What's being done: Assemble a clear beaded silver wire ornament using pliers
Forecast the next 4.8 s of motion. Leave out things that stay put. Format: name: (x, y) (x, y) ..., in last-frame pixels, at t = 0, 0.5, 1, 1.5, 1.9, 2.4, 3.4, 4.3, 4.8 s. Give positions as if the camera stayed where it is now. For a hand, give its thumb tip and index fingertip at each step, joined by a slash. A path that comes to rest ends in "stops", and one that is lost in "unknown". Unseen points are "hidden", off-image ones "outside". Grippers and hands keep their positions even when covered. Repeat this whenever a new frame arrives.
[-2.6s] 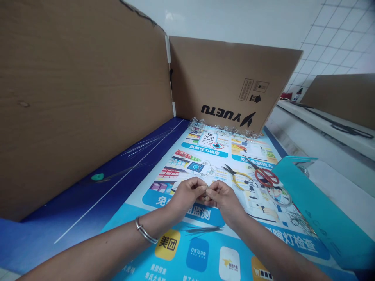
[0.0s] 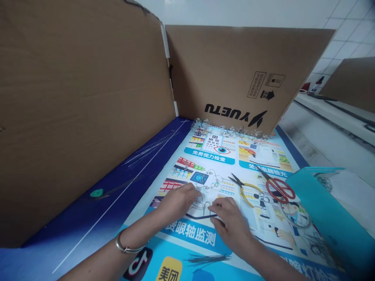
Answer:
left hand: (195, 198)/(203, 196) (196, 197)/(202, 195) (197, 197)/(199, 199) (196, 196)/(199, 199) (194, 196)/(199, 198) (193, 195)/(197, 195) (193, 194)/(195, 195) (192, 196)/(192, 198) (189, 194)/(189, 195)
right hand: (216, 218)/(207, 209) (217, 217)/(209, 210) (216, 213)/(209, 211) (216, 212)/(209, 201) (213, 212)/(207, 205) (215, 212)/(207, 208) (210, 218)/(202, 209) (213, 220)/(204, 211) (214, 218)/(205, 212)

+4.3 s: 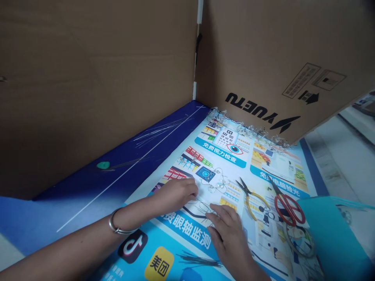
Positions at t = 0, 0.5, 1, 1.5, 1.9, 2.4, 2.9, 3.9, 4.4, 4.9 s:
yellow-handled pliers: (251, 197) (251, 197) (251, 197) (251, 197) (251, 197) (251, 197) (248, 196) (234, 190) (231, 190) (229, 191)
bent silver wire piece: (199, 202) (197, 196) (208, 198) (234, 217) (237, 211) (236, 212) (220, 168) (216, 172) (217, 176) (217, 177)
left hand: (196, 196)/(195, 197) (192, 192)/(193, 194) (203, 198)/(210, 195) (233, 215)/(237, 218) (237, 210)/(237, 214) (233, 212)/(238, 216) (216, 161)/(216, 164) (217, 164)/(217, 168) (218, 167)/(217, 172) (219, 168)/(217, 174)
right hand: (213, 228)/(205, 216) (214, 227)/(207, 217) (223, 226)/(216, 220) (235, 223)/(231, 229) (235, 214)/(233, 223) (231, 218)/(229, 221) (249, 202)/(250, 189) (233, 192)/(235, 178) (232, 193)/(232, 182) (235, 194)/(230, 183)

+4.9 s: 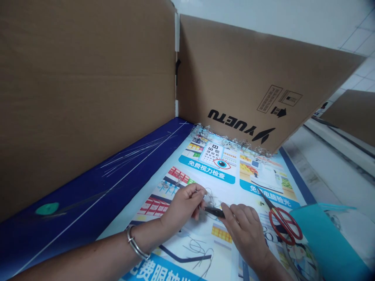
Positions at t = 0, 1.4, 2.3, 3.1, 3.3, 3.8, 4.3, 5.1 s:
yellow-handled pliers: (221, 214) (221, 220) (228, 229) (226, 217) (226, 216) (219, 220) stops
bent silver wire piece: (205, 201) (206, 204) (210, 212) (207, 202) (207, 203) (207, 207) stops
left hand: (206, 190)/(205, 197) (206, 193)/(207, 200) (209, 204)/(212, 211) (205, 194)/(207, 202) (206, 194)/(207, 204) (206, 197)/(205, 208) stops
right hand: (227, 218)/(221, 205) (224, 224)/(220, 212) (229, 236)/(228, 237) (228, 222)/(224, 210) (230, 220)/(226, 206) (231, 226)/(220, 211) (229, 226)/(220, 212) (229, 228)/(220, 212)

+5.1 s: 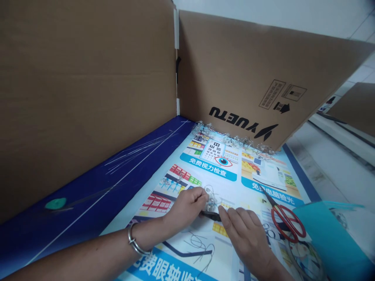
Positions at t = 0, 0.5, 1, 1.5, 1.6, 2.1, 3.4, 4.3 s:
yellow-handled pliers: (219, 218) (218, 220) (220, 226) (224, 222) (223, 219) (222, 219) (222, 222) (221, 223)
bent silver wire piece: (207, 205) (208, 205) (209, 209) (210, 207) (210, 206) (209, 207) (211, 211) (212, 211)
left hand: (207, 195)/(205, 206) (208, 196)/(206, 206) (209, 200)/(208, 208) (210, 199)/(210, 210) (210, 197)/(209, 208) (211, 198)/(209, 209) (213, 204)/(209, 214) (214, 202)/(211, 212)
right hand: (229, 224)/(220, 208) (230, 226)/(219, 211) (223, 228)/(219, 217) (227, 225)/(222, 213) (230, 224)/(223, 210) (234, 224)/(223, 210) (233, 226)/(222, 213) (232, 227)/(222, 213)

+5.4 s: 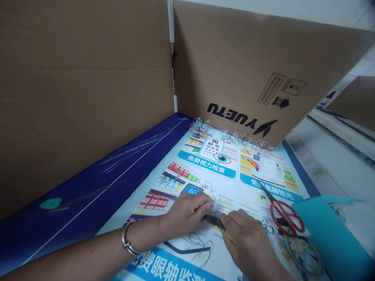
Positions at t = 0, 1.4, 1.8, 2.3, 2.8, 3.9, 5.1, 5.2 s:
yellow-handled pliers: (221, 225) (228, 216) (228, 215) (229, 216) (230, 216) (228, 217) stops
bent silver wire piece: (210, 209) (210, 197) (210, 197) (214, 200) (214, 200) (213, 199) (214, 204) (214, 205)
left hand: (210, 203)/(211, 211) (209, 197)/(211, 200) (214, 200)/(215, 198) (215, 200)/(211, 208) (214, 199)/(211, 208) (214, 198)/(212, 205) (218, 209)/(214, 217) (218, 210)/(214, 218)
right hand: (227, 228)/(219, 218) (225, 221)/(222, 210) (225, 220)/(223, 216) (226, 221)/(224, 219) (225, 220)/(224, 220) (225, 223)/(222, 213) (225, 224)/(221, 215) (225, 223)/(221, 216)

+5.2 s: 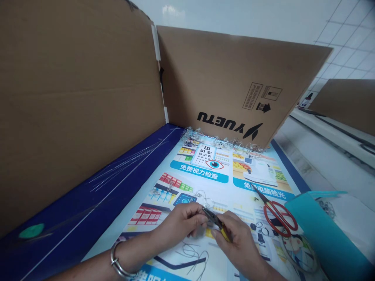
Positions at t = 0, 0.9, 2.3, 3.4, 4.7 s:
yellow-handled pliers: (220, 225) (227, 212) (229, 215) stops
bent silver wire piece: (205, 212) (190, 188) (197, 201) stops
left hand: (208, 217)/(205, 225) (187, 185)/(189, 184) (192, 202)/(195, 205) (192, 208)/(197, 205) (190, 203)/(194, 203)
right hand: (217, 230)/(212, 223) (226, 216)/(224, 209) (228, 219)/(226, 210) stops

